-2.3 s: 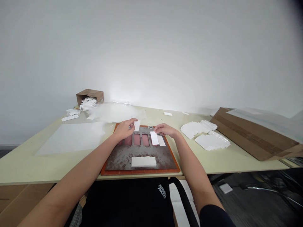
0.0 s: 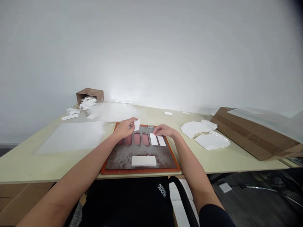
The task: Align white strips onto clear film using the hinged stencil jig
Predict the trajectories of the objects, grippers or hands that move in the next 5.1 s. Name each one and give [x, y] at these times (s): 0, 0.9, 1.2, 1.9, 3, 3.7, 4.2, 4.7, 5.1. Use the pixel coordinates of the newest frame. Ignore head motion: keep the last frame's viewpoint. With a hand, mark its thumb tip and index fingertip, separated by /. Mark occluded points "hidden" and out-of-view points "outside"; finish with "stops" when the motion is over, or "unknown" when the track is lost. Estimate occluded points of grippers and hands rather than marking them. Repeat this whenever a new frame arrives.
white strip: [137, 125] [137, 125] [137, 125] [139, 126] [140, 123] [156, 116] [153, 122] [149, 128] [146, 137]
left hand: [134, 126]/[138, 121] [134, 126]/[138, 121] [134, 126]/[138, 121] [136, 126]/[140, 122] [138, 123]/[136, 118] [136, 119]/[132, 114] [136, 120]/[132, 114] [136, 121]/[134, 116] [137, 122]/[135, 117]
right hand: [155, 136]/[154, 135] [153, 139]/[153, 136] [153, 141]/[153, 137] [149, 128]/[149, 126] [145, 129]/[145, 128] [157, 117]/[155, 116] [157, 121]/[156, 122] [153, 124]/[153, 124] [147, 133]/[148, 132]

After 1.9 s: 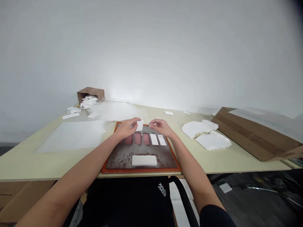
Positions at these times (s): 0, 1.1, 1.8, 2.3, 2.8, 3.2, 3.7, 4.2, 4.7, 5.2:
white strip: [140, 125] [141, 122] [157, 115] [154, 122] [150, 128] [147, 137] [147, 137] stops
left hand: [137, 125]/[141, 121] [138, 122]/[137, 117] [136, 118]/[133, 113] [136, 120]/[133, 113] [137, 121]/[135, 115] [137, 121]/[136, 116] stops
right hand: [150, 127]/[150, 126] [146, 128]/[145, 127] [157, 117]/[156, 116] [158, 121]/[157, 121] [154, 124]/[154, 124] [148, 133]/[149, 131] stops

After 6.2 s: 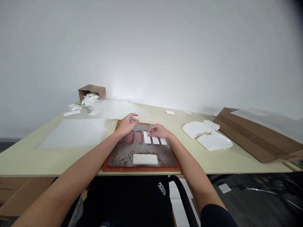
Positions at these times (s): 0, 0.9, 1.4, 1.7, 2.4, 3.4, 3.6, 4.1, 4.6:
small stack of white strips: [170, 112] [170, 112] [170, 112] [170, 112] [170, 112] [170, 113] [170, 113] [170, 113] [155, 114]
left hand: [139, 121]/[138, 117] [139, 121]/[138, 117] [139, 121]/[138, 117] [139, 121]/[138, 117] [137, 119]/[136, 115] [133, 117]/[132, 115] stops
right hand: [147, 136]/[148, 134] [147, 136]/[148, 133] [147, 139]/[148, 135] [147, 139]/[148, 134] [166, 117]/[167, 117] [169, 113]/[169, 112] [170, 114]/[169, 113] [170, 112]/[170, 111] [157, 116]/[158, 114]

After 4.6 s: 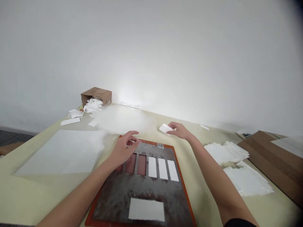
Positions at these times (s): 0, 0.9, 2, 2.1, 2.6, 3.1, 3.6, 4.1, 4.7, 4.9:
small stack of white strips: [166, 129] [169, 132] [169, 138] stops
right hand: [167, 132]/[168, 129] [171, 134]/[172, 131] [172, 141]/[175, 137] [172, 141]/[175, 137] [171, 140]/[173, 137] [172, 141]/[174, 138] [172, 141]/[175, 138] [172, 141]/[175, 138] [171, 139]/[174, 137] [170, 138]/[173, 135]

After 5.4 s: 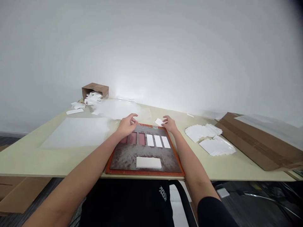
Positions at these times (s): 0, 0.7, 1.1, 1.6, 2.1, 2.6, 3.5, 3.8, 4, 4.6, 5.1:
small stack of white strips: [160, 121] [129, 121] [127, 121] [127, 117] [127, 119] stops
left hand: [137, 123]/[138, 117] [126, 123]/[127, 119] [125, 124]/[126, 118] [125, 118]/[126, 115] stops
right hand: [161, 121]/[163, 119] [133, 124]/[131, 118] [130, 124]/[128, 121] [129, 121]/[129, 117] [131, 120]/[129, 117] [132, 120]/[130, 119] [146, 133]/[145, 131] [145, 135]/[145, 131] stops

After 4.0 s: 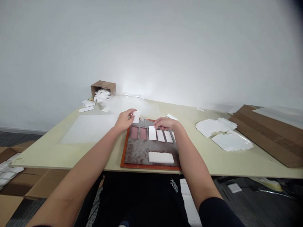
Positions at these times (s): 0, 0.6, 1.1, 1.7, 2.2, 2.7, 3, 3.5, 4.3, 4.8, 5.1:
right hand: [155, 130]/[155, 127] [155, 130]/[155, 127] [153, 130]/[155, 128] [152, 131]/[155, 129] [151, 131]/[155, 129] [152, 132]/[155, 129] [152, 132]/[155, 129] [152, 134]/[155, 130] [151, 134]/[155, 130] stops

